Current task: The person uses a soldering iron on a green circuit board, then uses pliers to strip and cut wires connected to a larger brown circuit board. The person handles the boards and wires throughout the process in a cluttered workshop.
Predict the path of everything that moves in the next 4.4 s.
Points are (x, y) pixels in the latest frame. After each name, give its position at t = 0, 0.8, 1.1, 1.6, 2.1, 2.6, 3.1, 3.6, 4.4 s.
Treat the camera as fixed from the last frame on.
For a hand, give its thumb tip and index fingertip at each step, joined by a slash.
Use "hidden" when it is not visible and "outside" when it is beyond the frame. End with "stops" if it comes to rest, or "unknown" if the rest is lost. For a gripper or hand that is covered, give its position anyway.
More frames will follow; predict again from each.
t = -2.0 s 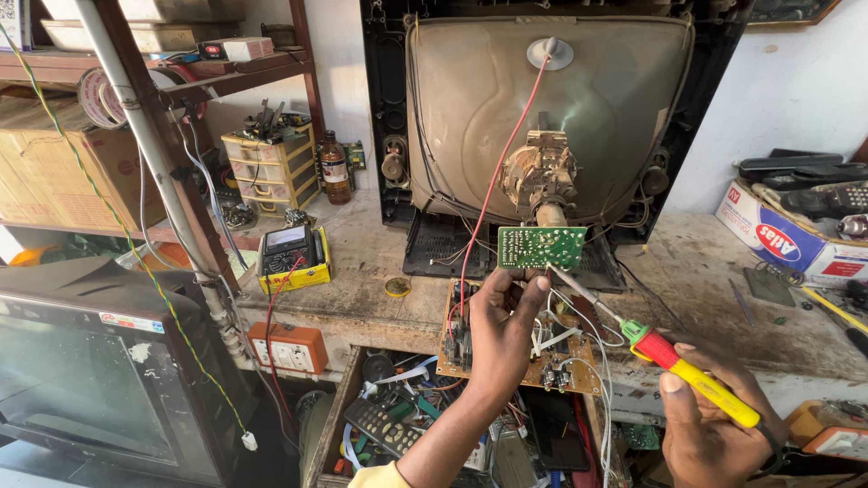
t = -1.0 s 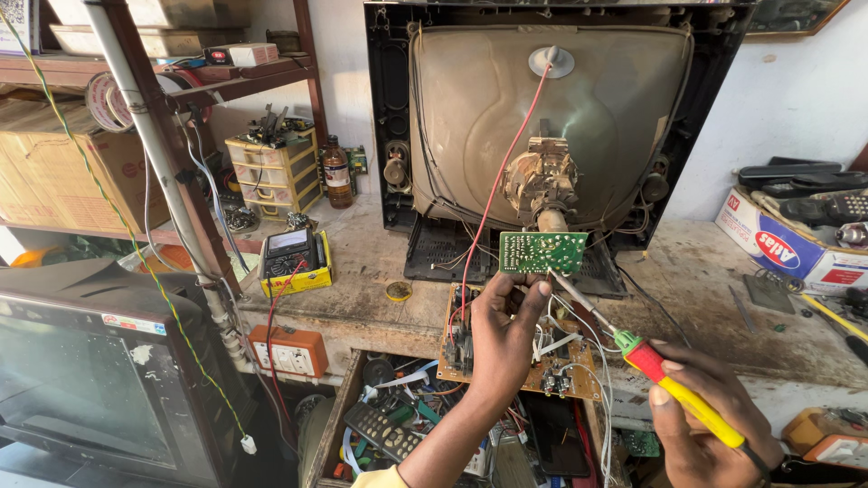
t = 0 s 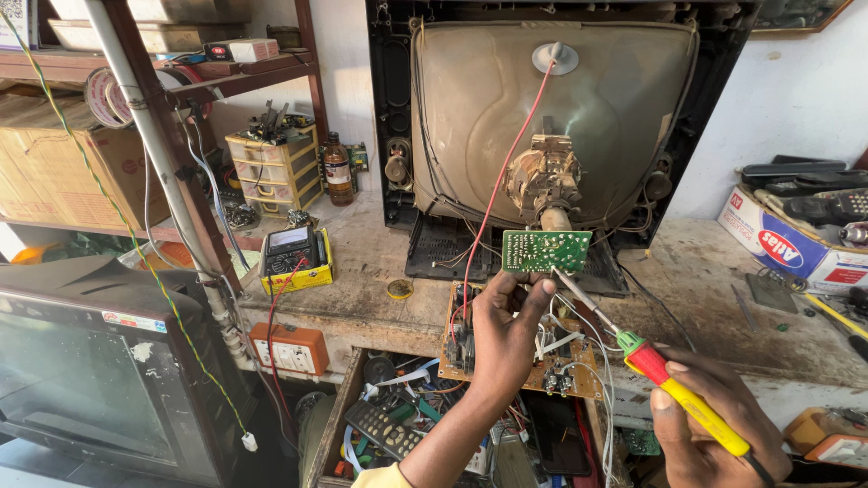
yellow and red soldering iron: (648, 361) (646, 360) (653, 358) (652, 353) (630, 369) (640, 364) (650, 355) (651, 355) (633, 359)
right hand: (661, 386)/(673, 368) (661, 386)/(671, 361) (672, 383)/(681, 358) (671, 383)/(682, 361) (637, 397)/(652, 373) (649, 396)/(667, 373) (669, 385)/(686, 360) (668, 385)/(686, 359) (645, 389)/(664, 362)

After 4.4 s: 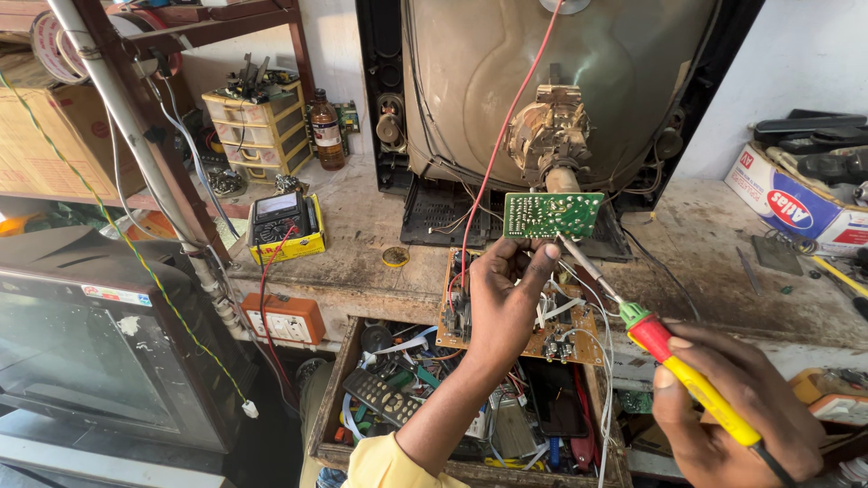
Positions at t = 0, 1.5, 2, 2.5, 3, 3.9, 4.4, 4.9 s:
yellow and red soldering iron: (651, 336) (637, 333) (686, 333) (806, 361) outside (718, 285) hidden hidden
white cable with small green board: (609, 366) (609, 366) (609, 366) (609, 366) (609, 366) (609, 366) (608, 400) (643, 377)
left hand: (553, 248)/(552, 250) (552, 247)/(551, 248) (552, 248)/(550, 249) (549, 248)/(548, 247) (542, 261)/(542, 248) (461, 301)/(461, 281) (403, 399)/(405, 376) (416, 434)/(416, 391)
right hand: (659, 366)/(682, 337) (647, 372)/(672, 333) (696, 364)/(729, 340) (822, 404)/(822, 385) outside (677, 300)/(676, 296) (625, 484)/outside (686, 447)/(699, 455)

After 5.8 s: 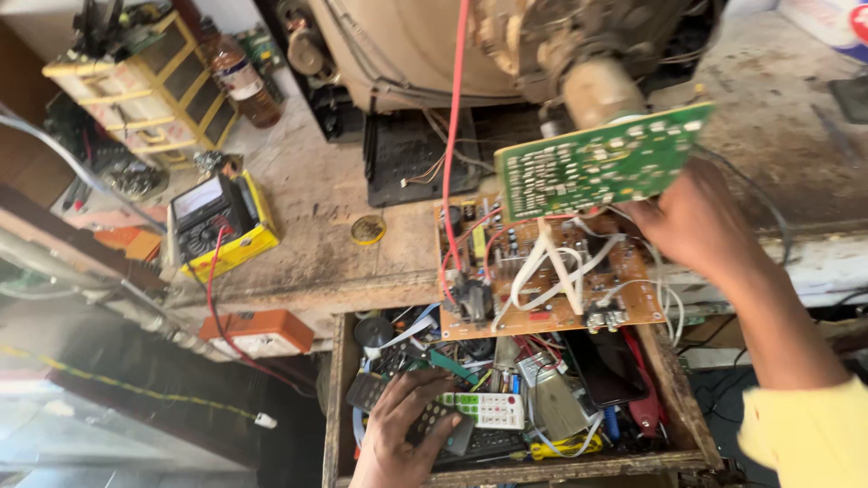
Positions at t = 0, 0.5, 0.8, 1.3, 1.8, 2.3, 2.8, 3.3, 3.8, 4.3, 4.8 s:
blue checked cloth: outside outside outside outside outside outside (636, 478) (605, 451) (603, 436) (585, 429) (571, 444)
yellow connector with wires: hidden hidden (556, 368) (556, 368) (556, 368) (556, 368) (584, 355) (569, 395) (580, 413) (566, 405) (559, 382)
white cable with small green board: (656, 258) (659, 308) stops
left hand: (456, 418)/(447, 383) (383, 422)/(365, 399) (272, 451)/(256, 446) outside outside outside (566, 364)/(561, 369) (561, 413)/(558, 412) (563, 444)/(564, 427) (552, 452)/(557, 409) (543, 418)/(545, 405)

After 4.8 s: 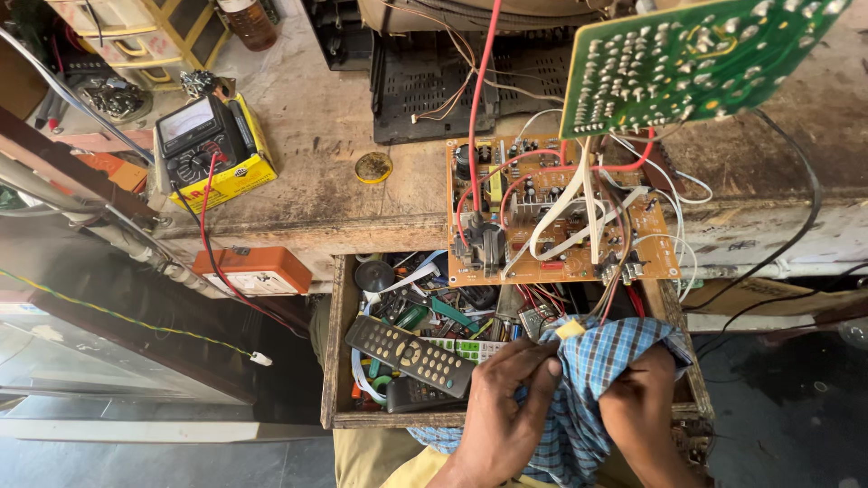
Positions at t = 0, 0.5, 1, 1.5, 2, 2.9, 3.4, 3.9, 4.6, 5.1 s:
blue checked cloth: (590, 386) (571, 401) (614, 392) stops
yellow connector with wires: (570, 329) (526, 330) (532, 323) (560, 303) (704, 193) (528, 228) (523, 234) (528, 233) (539, 218) (525, 231)
left hand: (554, 362)/(556, 350) (516, 337)/(529, 337) (522, 327)/(536, 338) (548, 295)/(563, 318) (539, 264)/(505, 225) (610, 375)/(584, 299) (601, 371)/(575, 298) (591, 358)/(566, 279) (595, 355)/(571, 277) (596, 353)/(573, 279)
right hand: (590, 364)/(585, 367) (618, 410)/(608, 390) (743, 372)/(732, 341) (609, 307)/(602, 264) (743, 191)/(755, 170) (548, 222)/(546, 205) (548, 228)/(541, 209) (555, 232)/(544, 215) (544, 235)/(536, 202) (552, 232)/(536, 215)

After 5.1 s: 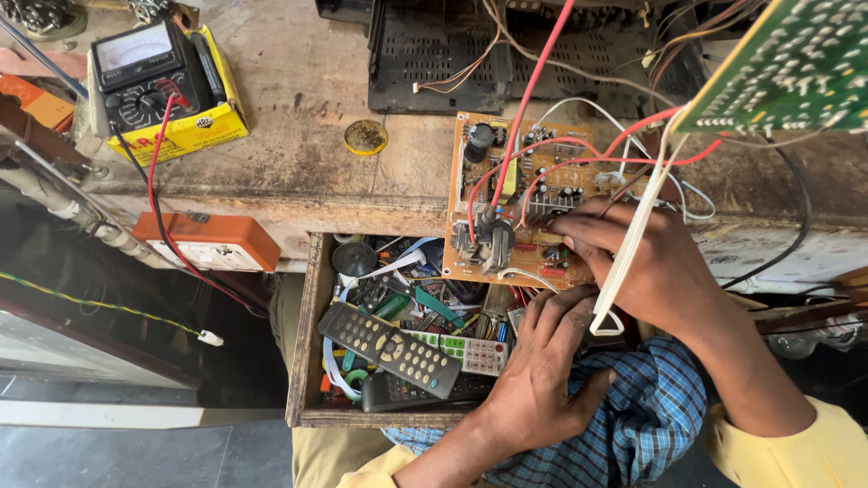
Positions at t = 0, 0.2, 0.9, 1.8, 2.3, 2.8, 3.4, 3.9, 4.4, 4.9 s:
yellow connector with wires: (549, 239) (546, 236) (552, 239) (553, 238) (575, 234) (659, 384) (642, 378) (639, 376) stops
left hand: (607, 380)/(594, 298) (609, 384)/(594, 299) (611, 394)/(597, 308) (609, 393)/(592, 306) (607, 386)/(593, 308) (636, 405)/(628, 368) (637, 386)/(644, 373) (633, 385)/(640, 371) stops
right hand: (576, 243)/(562, 222) (586, 242)/(559, 221) (572, 247)/(574, 205) (581, 237)/(580, 223) (607, 237)/(614, 215) (681, 380)/(698, 347) (663, 393)/(698, 377) (660, 389)/(697, 369) (661, 389)/(687, 368) (656, 386)/(683, 359)

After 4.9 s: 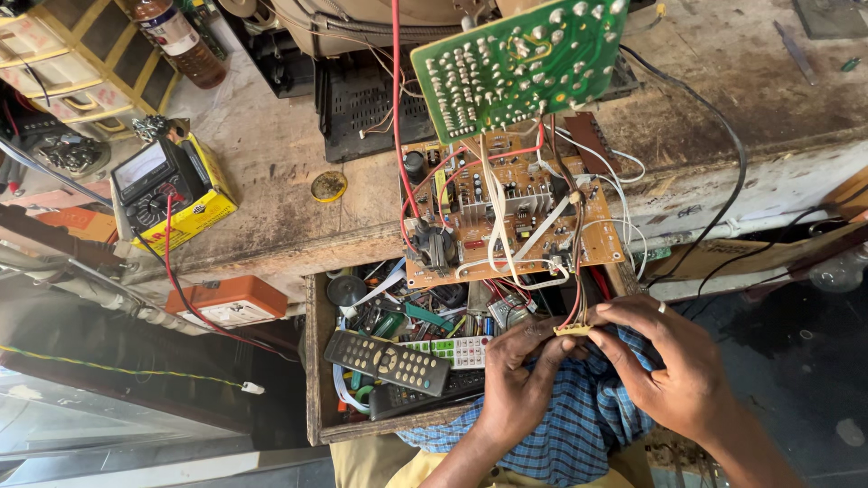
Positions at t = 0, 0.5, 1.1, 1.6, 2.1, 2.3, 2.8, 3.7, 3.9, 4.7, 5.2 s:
blue checked cloth: (576, 418) (576, 418) (576, 418) (576, 418) (576, 418) (576, 418) (560, 422) (472, 469) stops
yellow connector with wires: (572, 331) (570, 329) (569, 329) (571, 328) (572, 324) (571, 324) (557, 322) (422, 302) (420, 301) (515, 347) (555, 339)
green-handled pliers: (425, 314) (425, 314) (425, 314) (425, 314) (425, 314) (425, 314) (425, 314) (438, 327) (441, 330) (555, 463) (572, 403)
black remote control: (387, 361) (387, 361) (387, 361) (387, 361) (387, 361) (387, 361) (387, 361) (407, 372) (400, 403) stops
left hand: (572, 340)/(577, 325) (570, 339)/(577, 329) (557, 335)/(571, 313) (562, 335)/(572, 316) (567, 340)/(572, 330) (564, 341)/(560, 328) (547, 333)/(539, 325) (413, 306)/(407, 295) (409, 307)/(404, 293) (491, 341)/(500, 341) (542, 351)/(539, 345)
right hand: (596, 338)/(604, 308) (595, 338)/(608, 304) (592, 337)/(603, 314) (591, 335)/(604, 311) (594, 338)/(602, 297) (592, 338)/(603, 300) (597, 434)/(580, 413) (405, 326)/(397, 310) (440, 341)/(428, 313) (526, 466)/(521, 378) (565, 421)/(555, 371)

